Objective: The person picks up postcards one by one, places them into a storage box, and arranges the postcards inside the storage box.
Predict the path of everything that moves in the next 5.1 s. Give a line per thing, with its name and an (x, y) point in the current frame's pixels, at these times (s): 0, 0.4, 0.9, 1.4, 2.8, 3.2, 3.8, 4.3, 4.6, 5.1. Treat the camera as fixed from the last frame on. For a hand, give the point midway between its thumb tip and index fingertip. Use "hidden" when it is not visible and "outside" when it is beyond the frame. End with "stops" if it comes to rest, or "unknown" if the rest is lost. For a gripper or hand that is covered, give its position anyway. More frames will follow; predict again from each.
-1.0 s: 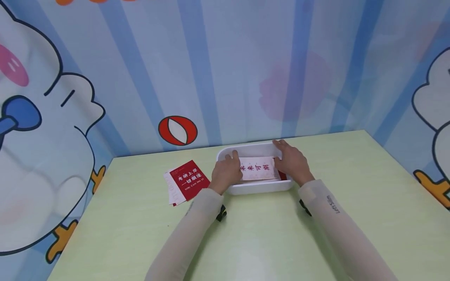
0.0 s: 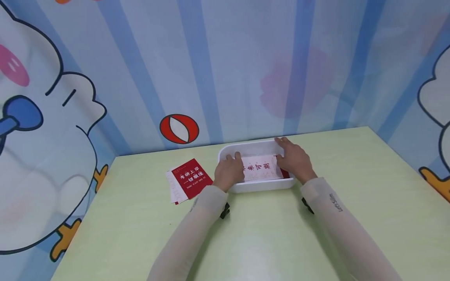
left hand: (237, 163) (238, 163) (238, 163) (238, 163) (241, 154) (221, 142) (196, 155) (194, 161) stops

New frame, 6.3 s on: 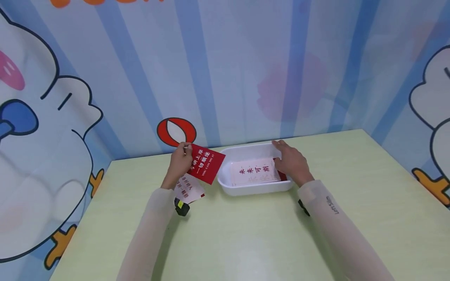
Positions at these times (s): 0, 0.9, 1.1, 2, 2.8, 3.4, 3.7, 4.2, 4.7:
red postcard with white text: (203, 163) (237, 156) (245, 158) (247, 162) (250, 165) (253, 168) stops
left hand: (194, 145) (218, 141) (224, 144) (226, 148) (231, 149) (233, 153) (235, 158) stops

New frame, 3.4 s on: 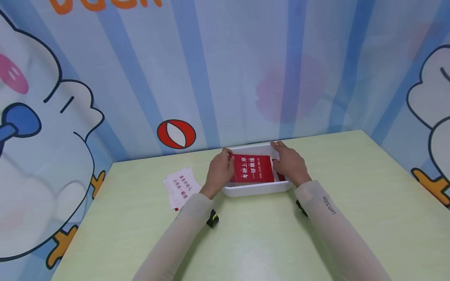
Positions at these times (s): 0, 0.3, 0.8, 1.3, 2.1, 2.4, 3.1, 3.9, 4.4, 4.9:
red postcard with white text: (251, 169) (253, 171) (254, 171) (254, 171) (259, 175) stops
left hand: (232, 154) (234, 159) (234, 158) (233, 158) (233, 158) (234, 158) (235, 156) (211, 154) (205, 158) (199, 162)

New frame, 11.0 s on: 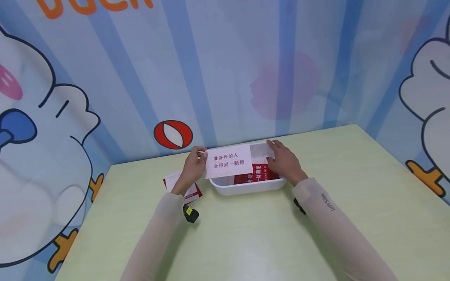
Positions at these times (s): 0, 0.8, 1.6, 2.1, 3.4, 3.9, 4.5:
pale pink postcard with two lines of red text: (229, 161) (239, 162) (248, 167) (247, 167) (249, 170) stops
left hand: (208, 150) (217, 150) (226, 157) stops

